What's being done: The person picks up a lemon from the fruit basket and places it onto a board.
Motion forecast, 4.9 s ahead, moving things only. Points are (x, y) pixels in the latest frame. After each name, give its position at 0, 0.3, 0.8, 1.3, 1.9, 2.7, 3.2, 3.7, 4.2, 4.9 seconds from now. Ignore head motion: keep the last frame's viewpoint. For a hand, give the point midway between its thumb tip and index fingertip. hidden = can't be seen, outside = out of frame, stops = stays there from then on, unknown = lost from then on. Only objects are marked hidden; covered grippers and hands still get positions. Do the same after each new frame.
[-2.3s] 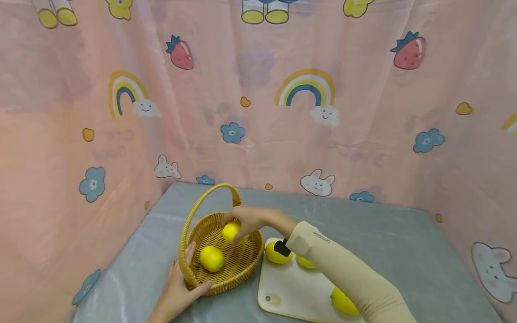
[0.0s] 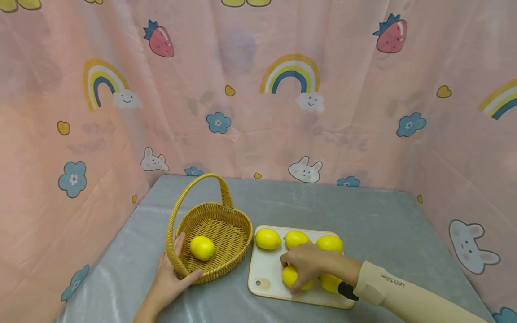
yellow lemon: (202, 248) (202, 248) (202, 248) (202, 248) (201, 250) (209, 252) (210, 248) (226, 239) (254, 255) (264, 269)
right hand: (297, 281) (298, 280) (274, 255) (229, 229) (205, 254) (215, 250) (216, 247) (230, 241) (256, 256) (266, 269)

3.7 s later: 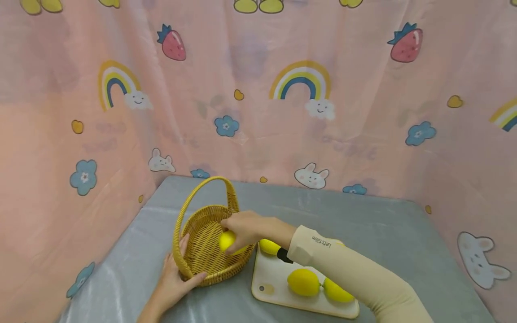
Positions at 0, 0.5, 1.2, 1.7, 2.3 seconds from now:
yellow lemon: (231, 242) (259, 260) (269, 275) stops
right hand: (235, 244) (261, 261) (270, 275) stops

